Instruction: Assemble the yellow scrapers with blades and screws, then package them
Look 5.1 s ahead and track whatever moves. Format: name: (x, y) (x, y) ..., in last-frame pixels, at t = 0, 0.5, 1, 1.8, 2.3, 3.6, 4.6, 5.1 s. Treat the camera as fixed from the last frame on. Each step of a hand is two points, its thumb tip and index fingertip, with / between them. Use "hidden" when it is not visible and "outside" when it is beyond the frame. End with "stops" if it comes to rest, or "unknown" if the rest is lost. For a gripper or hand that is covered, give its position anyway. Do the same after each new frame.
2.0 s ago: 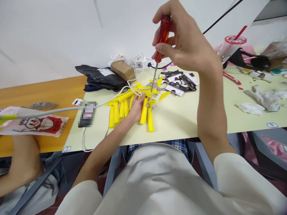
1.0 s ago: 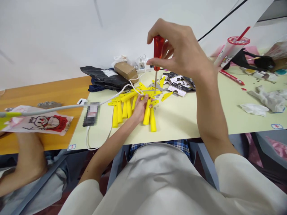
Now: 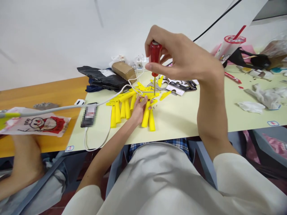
red-handled screwdriver: (155, 62) (155, 60) (156, 59) (158, 57) (158, 59) (155, 59) (153, 59) (161, 53)
left hand: (150, 97)/(144, 98) (148, 96)/(142, 98) (146, 95)/(141, 97) (146, 94)/(141, 97) (146, 94)/(141, 97) (147, 95)/(142, 98) (147, 95)/(142, 98) (145, 94)/(139, 96)
right hand: (149, 73)/(148, 61) (151, 69)/(140, 53) (153, 70)/(141, 47) (152, 66)/(148, 50) (155, 65)/(146, 50) (152, 70)/(149, 57) (148, 73)/(151, 52) (155, 62)/(159, 47)

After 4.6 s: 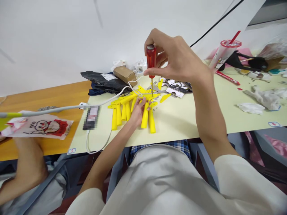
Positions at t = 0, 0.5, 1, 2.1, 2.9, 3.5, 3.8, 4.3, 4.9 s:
red-handled screwdriver: (152, 64) (160, 59) (155, 67) (158, 56) (156, 60) (155, 60) (155, 61) (160, 56) (155, 62)
left hand: (147, 98)/(143, 101) (145, 96)/(139, 99) (144, 96)/(140, 99) (152, 103)/(148, 103) (152, 102)/(148, 102) (153, 101)/(149, 102) (153, 100)/(150, 102) (153, 101)/(151, 101) (154, 103)/(150, 103)
right hand: (148, 78)/(150, 59) (154, 67)/(158, 53) (150, 73)/(154, 65) (152, 67)/(158, 49) (153, 70)/(153, 52) (153, 70)/(152, 53) (152, 71)/(153, 54) (156, 67)/(157, 47) (152, 71)/(152, 55)

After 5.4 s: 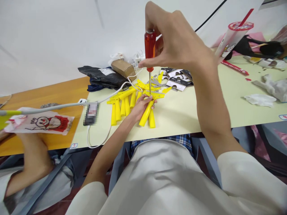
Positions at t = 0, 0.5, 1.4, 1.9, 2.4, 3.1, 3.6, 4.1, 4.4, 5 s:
red-handled screwdriver: (150, 54) (146, 57) (143, 57) (140, 58) (141, 58) (139, 57) (135, 57) (133, 56) (134, 56) (139, 55)
left hand: (155, 97)/(149, 98) (152, 95)/(147, 97) (150, 95)/(145, 97) (151, 95)/(145, 97) (151, 94)/(146, 97) (150, 94)/(146, 97) (149, 94)/(144, 97) (150, 94)/(144, 96) (150, 94)/(144, 96) (151, 98)/(145, 95)
right hand: (146, 64)/(150, 38) (143, 64)/(135, 53) (136, 65)/(128, 51) (137, 66)/(129, 53) (135, 72)/(129, 56) (135, 69)/(130, 54) (135, 71)/(126, 53) (133, 73)/(124, 53) (134, 73)/(126, 55) (135, 71)/(131, 50)

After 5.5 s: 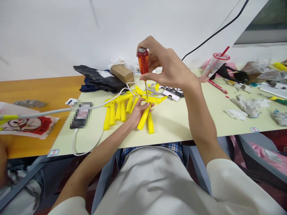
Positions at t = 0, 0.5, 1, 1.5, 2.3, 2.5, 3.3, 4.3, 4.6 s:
red-handled screwdriver: (144, 66) (189, 71) (185, 92) (178, 92) (163, 62) (155, 64) (159, 56) (166, 53) (174, 46)
yellow scraper: (145, 115) (145, 114) (143, 113) (145, 101) (113, 29) (103, 21) (134, 44) (149, 86) (156, 83)
black and white packaging card: hidden hidden hidden hidden (152, 79) (140, 80) (141, 66) (148, 67) (154, 62)
left hand: (151, 105)/(144, 101) (152, 103)/(148, 98) (147, 105)/(145, 98) (153, 91)/(148, 87) (120, 18)/(116, 23) (102, 8)/(103, 15) (140, 34)/(128, 18) (150, 68)/(147, 67) (154, 62)/(151, 49)
right hand: (139, 81)/(137, 60) (178, 84)/(199, 46) (177, 96)/(185, 94) (173, 100)/(178, 95) (161, 73)/(161, 71) (152, 75)/(157, 74) (148, 64)/(160, 65) (154, 62)/(159, 60) (159, 58)/(164, 56)

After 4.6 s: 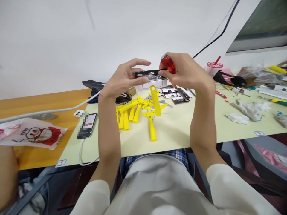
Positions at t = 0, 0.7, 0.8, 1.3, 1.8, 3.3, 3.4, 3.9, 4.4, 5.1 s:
red-handled screwdriver: (168, 64) (173, 60) (173, 60) (184, 83) (183, 90) (161, 107) (160, 107) (162, 103) (173, 93) (153, 79)
yellow scraper: (154, 96) (151, 91) (151, 91) (178, 112) (192, 114) stops
yellow scraper: (152, 125) (152, 125) (152, 125) (152, 125) (152, 125) (147, 121) (147, 120) (141, 118) (143, 119) (144, 120)
black and white packaging card: (151, 79) (150, 75) (150, 76) (174, 97) (186, 104) (190, 104) stops
yellow clamp plate: hidden hidden hidden hidden (157, 95) (157, 95) (157, 95) (157, 96) (162, 90) (147, 84)
left hand: (152, 78)/(149, 67) (151, 80)/(146, 67) (152, 80)/(146, 69) (148, 75)/(141, 73) (142, 83)/(137, 77) (146, 109)/(146, 105) (145, 106)/(144, 103) (143, 105)/(145, 102) (146, 104)/(148, 102) (147, 105)/(147, 106)
right hand: (156, 74)/(161, 72) (159, 71)/(164, 67) (158, 71)/(164, 67) (181, 91)/(180, 90) (181, 95)/(184, 94) (161, 108)/(159, 108) (161, 108)/(159, 107) (162, 103)/(160, 99) (166, 94)/(162, 89) (143, 83)/(145, 82)

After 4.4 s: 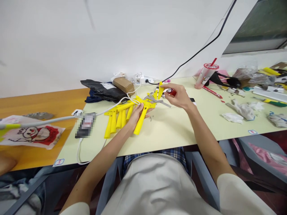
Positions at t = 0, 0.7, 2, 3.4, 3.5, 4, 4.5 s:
red-handled screwdriver: (171, 93) (152, 79) (155, 95) (155, 105) (155, 104) (153, 94) (154, 84)
yellow scraper: (141, 118) (143, 119) (148, 119) stops
yellow clamp plate: (161, 90) (146, 83) (148, 103) (144, 102) stops
left hand: (145, 103)/(146, 102) (145, 105)/(146, 105) (146, 105)/(144, 103) (144, 105)/(142, 105) (143, 104)/(141, 105) (143, 104)/(142, 104) (146, 105)/(145, 104)
right hand: (164, 94)/(160, 88) (142, 82)/(143, 81) (147, 102)/(151, 102) (153, 108)/(155, 107) (154, 106)/(154, 105) (153, 101)/(155, 97) (153, 92)/(154, 91)

